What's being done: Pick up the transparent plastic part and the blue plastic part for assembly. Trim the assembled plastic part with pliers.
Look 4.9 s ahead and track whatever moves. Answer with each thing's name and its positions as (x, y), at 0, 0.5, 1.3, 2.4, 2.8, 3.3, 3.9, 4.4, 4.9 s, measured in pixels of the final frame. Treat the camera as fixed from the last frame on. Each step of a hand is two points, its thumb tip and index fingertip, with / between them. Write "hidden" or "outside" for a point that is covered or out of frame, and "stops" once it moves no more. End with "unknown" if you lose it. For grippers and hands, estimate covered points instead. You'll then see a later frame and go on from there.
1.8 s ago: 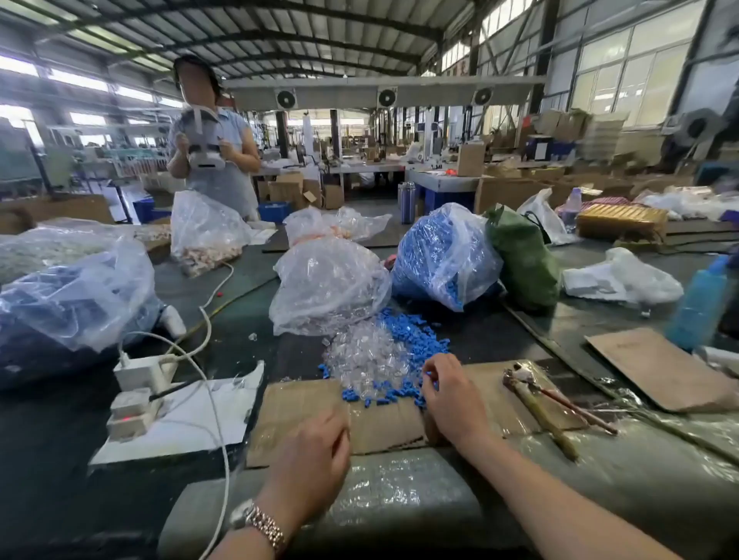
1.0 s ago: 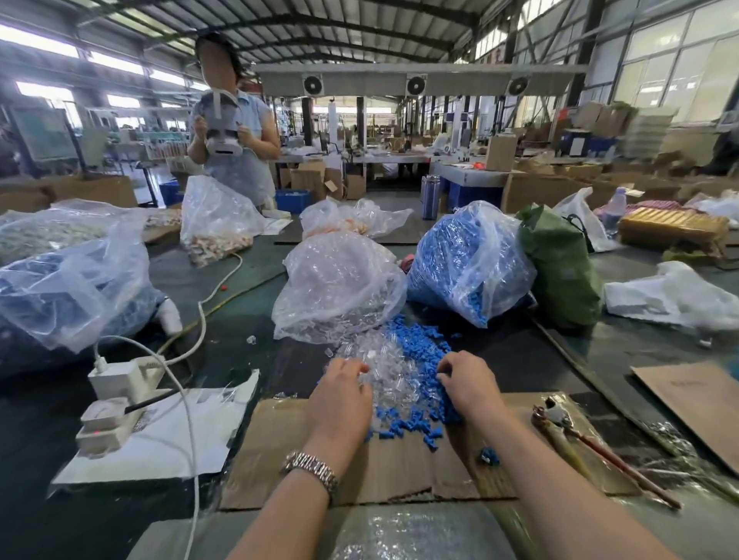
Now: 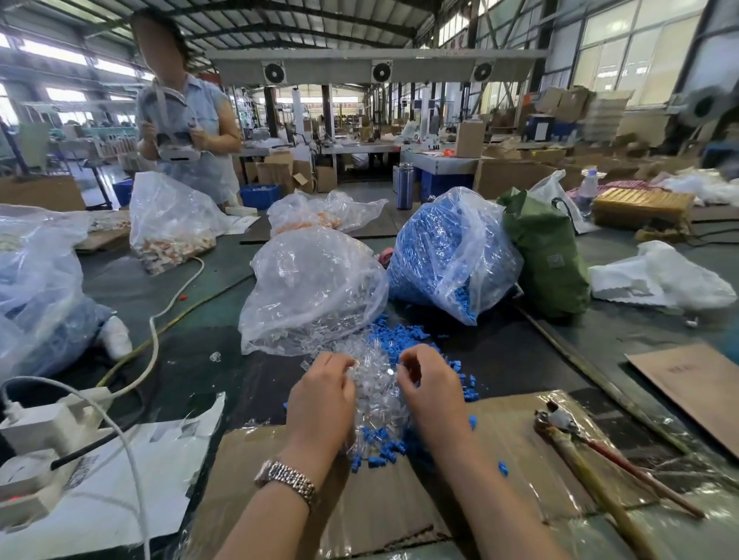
pliers with red and yellow-taped handles: (583, 453) (583, 453) (583, 453) (583, 453) (583, 453) (536, 416) (396, 374) (365, 368) (381, 385)
small blue and clear plastic part: hidden (372, 373) (372, 376) (377, 383) (365, 366) (368, 361) (358, 353) (342, 338) (356, 351)
left hand: (349, 368)/(357, 357) (357, 379)/(374, 366) (360, 381)/(365, 363) (377, 392)/(376, 379) (362, 381)/(362, 364) (365, 378)/(367, 362) (369, 365)/(361, 351) (350, 354)/(346, 337) (359, 364)/(358, 348)
right hand: (400, 365)/(401, 364) (374, 382)/(377, 378) (383, 371)/(381, 370) (382, 380)/(379, 380) (467, 400)/(510, 368) (497, 384)/(512, 361) (393, 321)/(376, 338) (343, 377)/(332, 362) (371, 416)/(357, 402)

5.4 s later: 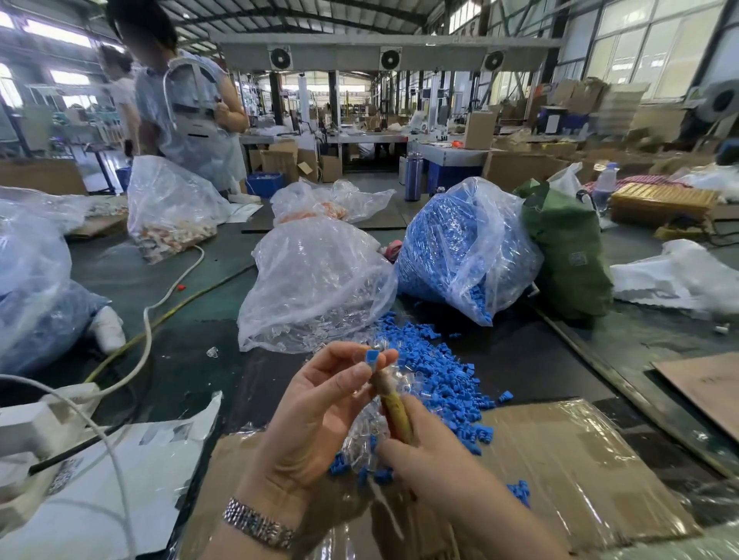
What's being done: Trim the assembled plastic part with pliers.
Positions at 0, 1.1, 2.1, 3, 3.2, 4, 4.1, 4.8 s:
pliers with red and yellow-taped handles: (394, 413) (405, 413) (416, 345) (400, 412) (399, 415) (400, 373) (409, 375) (412, 377)
small blue and clear plastic part: (372, 358) (363, 353) (378, 372) (372, 369) (370, 370) (256, 378) (248, 383) (217, 417)
left hand: (380, 373)/(375, 351) (362, 370)/(357, 348) (379, 384)/(373, 365) (371, 381)/(368, 365) (367, 381)/(366, 365) (248, 382)/(259, 374) (241, 388)/(249, 380) (224, 405)/(217, 388)
right hand: (372, 447)/(373, 424) (400, 444)/(388, 458) (384, 358)/(392, 358) (385, 414)/(398, 447) (378, 413)/(391, 452) (390, 395)/(381, 389) (391, 396)/(399, 390) (394, 391)/(417, 367)

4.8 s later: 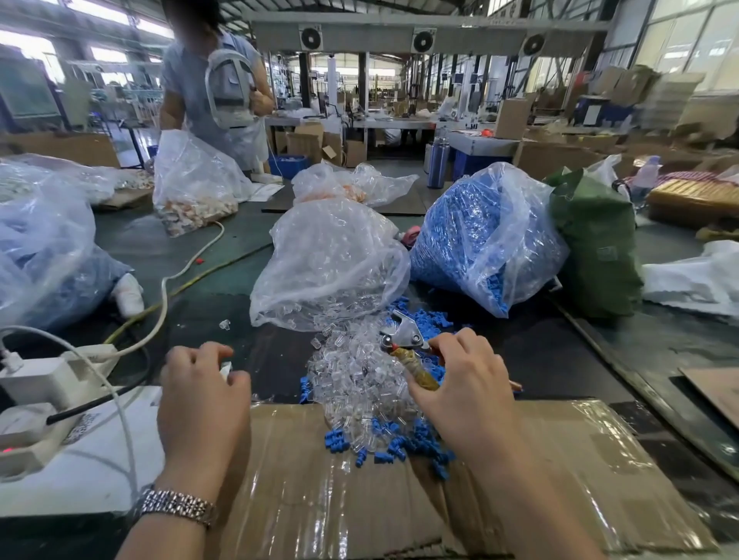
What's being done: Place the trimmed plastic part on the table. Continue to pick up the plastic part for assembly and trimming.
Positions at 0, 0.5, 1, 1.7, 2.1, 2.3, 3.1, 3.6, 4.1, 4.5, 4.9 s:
pliers with red and yellow-taped handles: (418, 360) (439, 344) (437, 376) (437, 379) (485, 375) (475, 384) (521, 423) (521, 423) (474, 380) (472, 380) (406, 391)
small blue and clear plastic part: (225, 386) (201, 409) stops
small blue and clear plastic part: hidden hidden hidden hidden hidden hidden (373, 379) (382, 370) (381, 370) (375, 361) (358, 346)
left hand: (232, 374)/(226, 358) (349, 366)/(351, 352) (350, 386)/(347, 374) (332, 380)/(326, 380) (324, 391)/(329, 381) (323, 386)/(327, 382) (366, 389)/(368, 376) (374, 386)/(377, 369) (377, 383)/(380, 358) (371, 376)/(376, 356) (362, 357)/(359, 338)
right hand: (401, 375)/(426, 353) (427, 357)/(443, 356) (449, 389)/(452, 384) (440, 391)/(453, 386) (472, 385)/(508, 379) (451, 388)/(494, 377) (431, 372)/(434, 373) (391, 364)/(386, 362) (447, 369)/(461, 351) (469, 395)/(490, 399) (389, 402)/(399, 423)

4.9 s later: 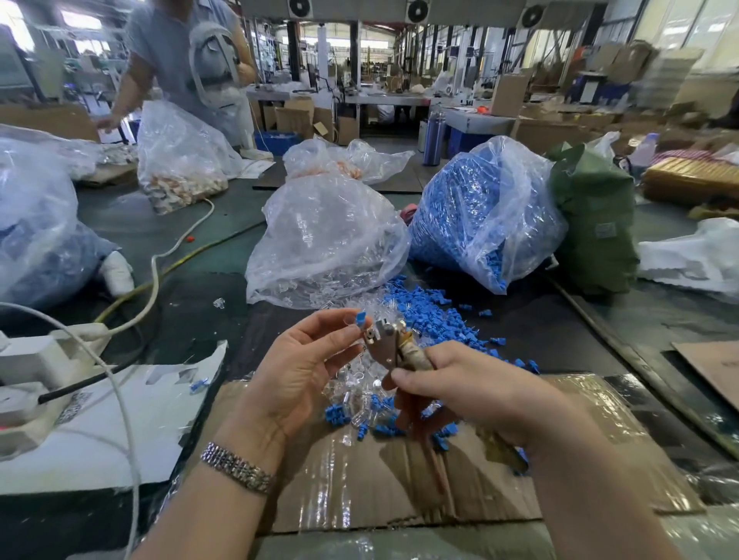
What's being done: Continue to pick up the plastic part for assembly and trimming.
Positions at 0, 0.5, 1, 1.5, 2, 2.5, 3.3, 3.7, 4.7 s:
pliers with red and yellow-taped handles: (410, 364) (399, 367) (399, 366) (399, 350) (455, 358) (453, 355) hidden hidden (502, 385)
small blue and clear plastic part: (360, 320) (363, 322) (369, 328) (327, 311) (257, 326) stops
left hand: (365, 331)/(361, 313) (363, 338)/(361, 317) (367, 340)/(367, 325) (329, 324)/(326, 309) (308, 353)/(312, 333) (315, 346)/(324, 339) (365, 355)/(360, 347) (372, 360)/(377, 340) (390, 369)/(383, 344)
right hand: (392, 376)/(401, 397) (379, 376)/(389, 403) (374, 372)/(390, 402) (372, 352)/(394, 388) (436, 366)/(471, 358) (434, 353)/(447, 342) (430, 369)/(436, 373) (407, 354)/(409, 341) (387, 353)/(389, 355)

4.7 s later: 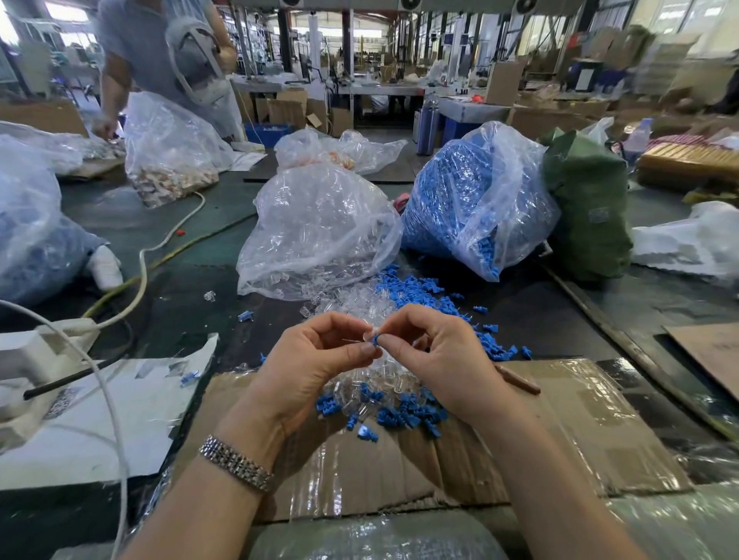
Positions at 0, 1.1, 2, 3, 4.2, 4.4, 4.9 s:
pliers with red and yellow-taped handles: (491, 369) (456, 319) (385, 358) (442, 336) (498, 372) stops
small blue and clear plastic part: (374, 339) (349, 312) (357, 324) hidden (167, 329) stops
left hand: (379, 356)/(372, 332) (348, 327)/(344, 306) (355, 338)/(349, 321) (238, 334)/(245, 325) (348, 343)/(347, 332) (348, 340)/(350, 332) (362, 346)/(368, 335)
right hand: (377, 341)/(378, 343) (440, 327)/(447, 345) (367, 371)/(380, 392) (427, 342)/(460, 343) (434, 374)/(421, 378) (429, 374)/(423, 373) (401, 342)/(402, 342)

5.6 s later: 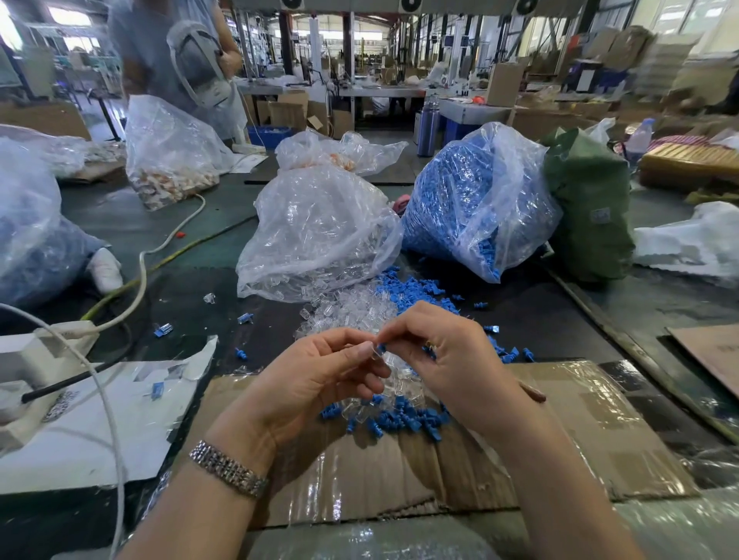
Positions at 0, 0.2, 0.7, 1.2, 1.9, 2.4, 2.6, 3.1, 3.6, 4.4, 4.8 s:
pliers with red and yellow-taped handles: (497, 375) (497, 375) (497, 375) (445, 350) (399, 350) (387, 352) (388, 354) (448, 335) (452, 352) (498, 371) (498, 371)
small blue and clear plastic part: (380, 348) (381, 347) (381, 351) (369, 332) (351, 312) (354, 322) (354, 324) (279, 345) (216, 363) stops
left hand: (373, 350)/(386, 349) (375, 358)/(385, 349) (378, 361)/(383, 347) (361, 345)/(365, 333) (346, 325)/(347, 308) (352, 332)/(356, 316) (350, 332)/(356, 317) (255, 336)/(264, 324) (293, 348)/(301, 345) (354, 343)/(359, 337) (363, 358)/(361, 352)
right hand: (388, 345)/(378, 339) (391, 346)/(384, 340) (388, 350)/(381, 346) (431, 363)/(469, 360) (382, 362)/(388, 377) (364, 359)/(374, 387) (358, 354)/(375, 396) (437, 344)/(465, 348) (437, 358)/(468, 353) (383, 346)/(378, 332) (408, 315)/(411, 322)

